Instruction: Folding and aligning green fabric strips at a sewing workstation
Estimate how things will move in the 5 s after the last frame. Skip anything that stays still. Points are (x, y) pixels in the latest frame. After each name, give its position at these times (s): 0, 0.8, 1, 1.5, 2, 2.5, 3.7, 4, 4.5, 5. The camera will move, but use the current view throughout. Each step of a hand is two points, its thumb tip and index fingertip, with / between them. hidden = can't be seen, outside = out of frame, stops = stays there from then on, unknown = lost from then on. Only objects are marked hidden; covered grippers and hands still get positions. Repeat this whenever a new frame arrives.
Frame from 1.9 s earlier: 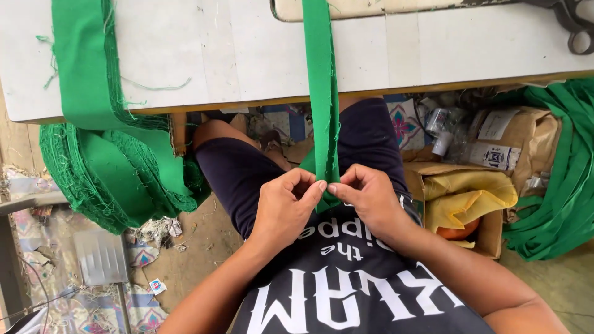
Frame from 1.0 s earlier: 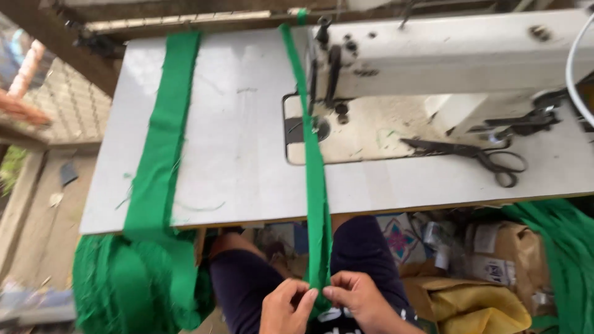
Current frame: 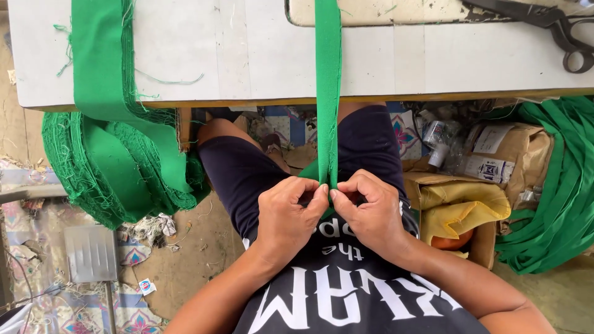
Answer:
long folded green fabric strip: (328, 93) (328, 96) (329, 95) (337, 86) (339, 121) (338, 125) (334, 60) (337, 76) (340, 75) (341, 72)
left hand: (323, 185)/(319, 192) (335, 200)/(327, 187) (326, 187)/(323, 192) (321, 185)/(320, 195) (329, 87)/(327, 100) (333, 94)/(319, 105) (337, 129)/(331, 133) (339, 25)/(336, 46) (334, 31)/(327, 35) (330, 27)/(323, 45)
right hand: (333, 190)/(337, 189) (338, 195)/(327, 190) (346, 204)/(324, 188) (344, 183)/(337, 184) (343, 184)/(337, 181) (345, 178)/(344, 176) (336, 181)/(335, 177) (340, 173)/(336, 172) (349, 163)/(361, 175) (351, 168)/(368, 178)

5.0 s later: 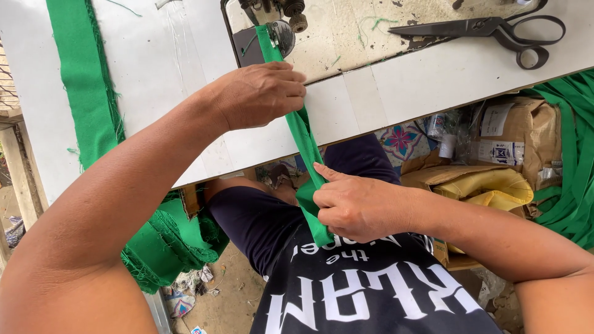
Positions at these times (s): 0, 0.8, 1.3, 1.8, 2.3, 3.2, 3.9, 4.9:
long folded green fabric strip: (301, 130) (301, 136) (303, 140) (295, 124) (297, 125) (295, 135) (294, 134) (293, 120)
left hand: (284, 90)/(281, 108) (296, 119)/(279, 117) (298, 110)/(290, 113) (270, 71)/(274, 66) (274, 61)/(267, 77) (293, 107)/(287, 82) (287, 82)/(275, 63) (295, 116)/(286, 94)
right hand: (331, 213)/(347, 221) (321, 222)/(334, 220) (325, 225)/(324, 223) (322, 210)/(319, 210) (327, 222)/(330, 226) (318, 226)/(310, 224) (307, 203)/(302, 199) (308, 185)/(304, 180)

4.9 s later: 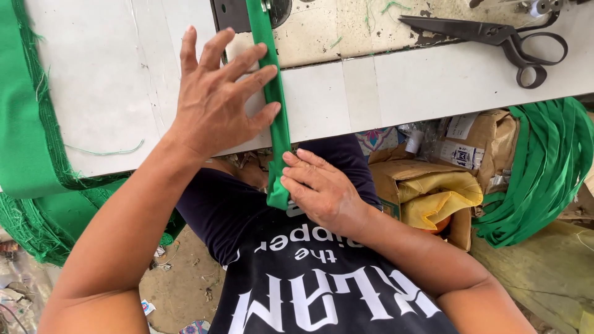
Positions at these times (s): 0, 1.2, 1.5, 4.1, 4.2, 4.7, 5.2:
long folded green fabric strip: (278, 109) (275, 106) (274, 93) (283, 94) (277, 86) (281, 146) (276, 164)
left hand: (280, 104)/(272, 77) (286, 118)/(277, 80) (285, 103)/(276, 68) unknown
right hand: (288, 187)/(283, 181) (288, 161)/(280, 156) (286, 143)/(279, 142) (296, 154)/(298, 156) (284, 145)/(285, 147) (294, 242)/(299, 248) (294, 240)/(294, 238)

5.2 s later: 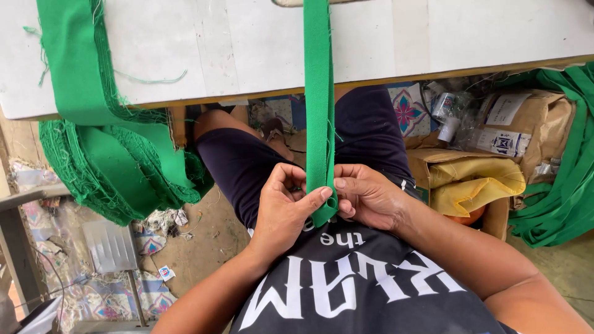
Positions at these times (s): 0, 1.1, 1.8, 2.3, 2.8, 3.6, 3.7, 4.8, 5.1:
long folded green fabric strip: (319, 100) (325, 94) (321, 63) (325, 94) (329, 107) (313, 110) (313, 110) (317, 116) (329, 105)
left hand: (328, 190)/(306, 177) (310, 164)/(310, 167) (292, 97)/(293, 97) (314, 171)/(312, 176) (322, 196)/(316, 211) (312, 199)/(309, 206) (312, 201)/(309, 206) (310, 205)/(312, 204) (330, 203)/(329, 210)
right hand: (331, 182)/(329, 182) (332, 154)/(335, 156) (327, 92)/(332, 96) (333, 171)/(338, 174) (344, 197)/(358, 204) (322, 200)/(330, 210) (325, 202)/(333, 210) (339, 201)/(329, 195) (337, 191)/(333, 186)

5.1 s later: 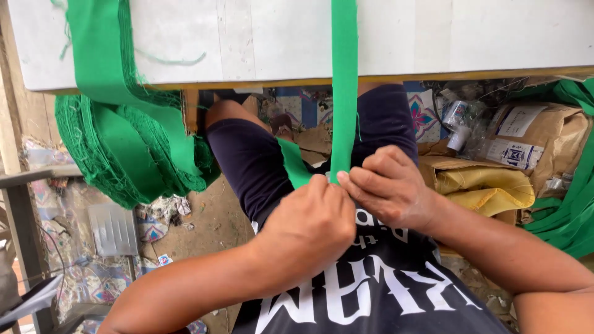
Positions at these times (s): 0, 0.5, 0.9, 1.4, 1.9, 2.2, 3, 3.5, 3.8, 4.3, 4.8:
long folded green fabric strip: (344, 95) (360, 123) (362, 124) (356, 124) (357, 135) (357, 135) (351, 144) (352, 149) (349, 154) (351, 90) (353, 81)
left hand: (338, 192)/(337, 200) (360, 89)/(346, 95) (366, 81)/(348, 96) (355, 94)/(345, 102) (353, 120)/(343, 123) (340, 112)/(334, 121) (357, 121)/(352, 134) (357, 126)/(346, 131) (357, 127)/(345, 136) outside/(349, 9) (340, 14)/(332, 24)
right hand: (346, 182)/(342, 177) (367, 178)/(359, 180) (377, 179)/(367, 181) (360, 188)/(360, 186) (360, 191)/(364, 188) (369, 171)/(368, 176) (362, 175)/(358, 172) (359, 168)/(353, 172) (357, 183)/(349, 180) (364, 175)/(365, 177) (372, 164)/(384, 176)

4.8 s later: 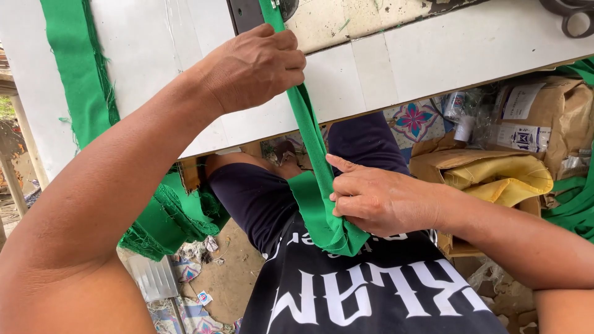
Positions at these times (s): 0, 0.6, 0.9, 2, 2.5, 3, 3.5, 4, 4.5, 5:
long folded green fabric strip: (309, 132) (308, 125) (306, 125) (299, 125) (300, 119) (298, 121) (293, 110) (294, 106) (293, 99) (294, 109)
left hand: (288, 72)/(283, 83) (282, 73)/(295, 87) (296, 84)/(293, 90) (275, 68)/(287, 53) (272, 57)/(275, 67) (297, 80)/(289, 52) (291, 67)/(286, 43) (278, 53)/(294, 54) (288, 57)/(287, 43) (295, 80)/(293, 59)
right hand: (339, 205)/(352, 214) (338, 200)/(354, 208) (338, 210)/(352, 215) (323, 210)/(328, 218) (320, 207)/(338, 214) (316, 211)/(338, 217) (304, 187)/(314, 193) (307, 170)/(323, 183) (302, 176)/(319, 184) (307, 184)/(308, 186)

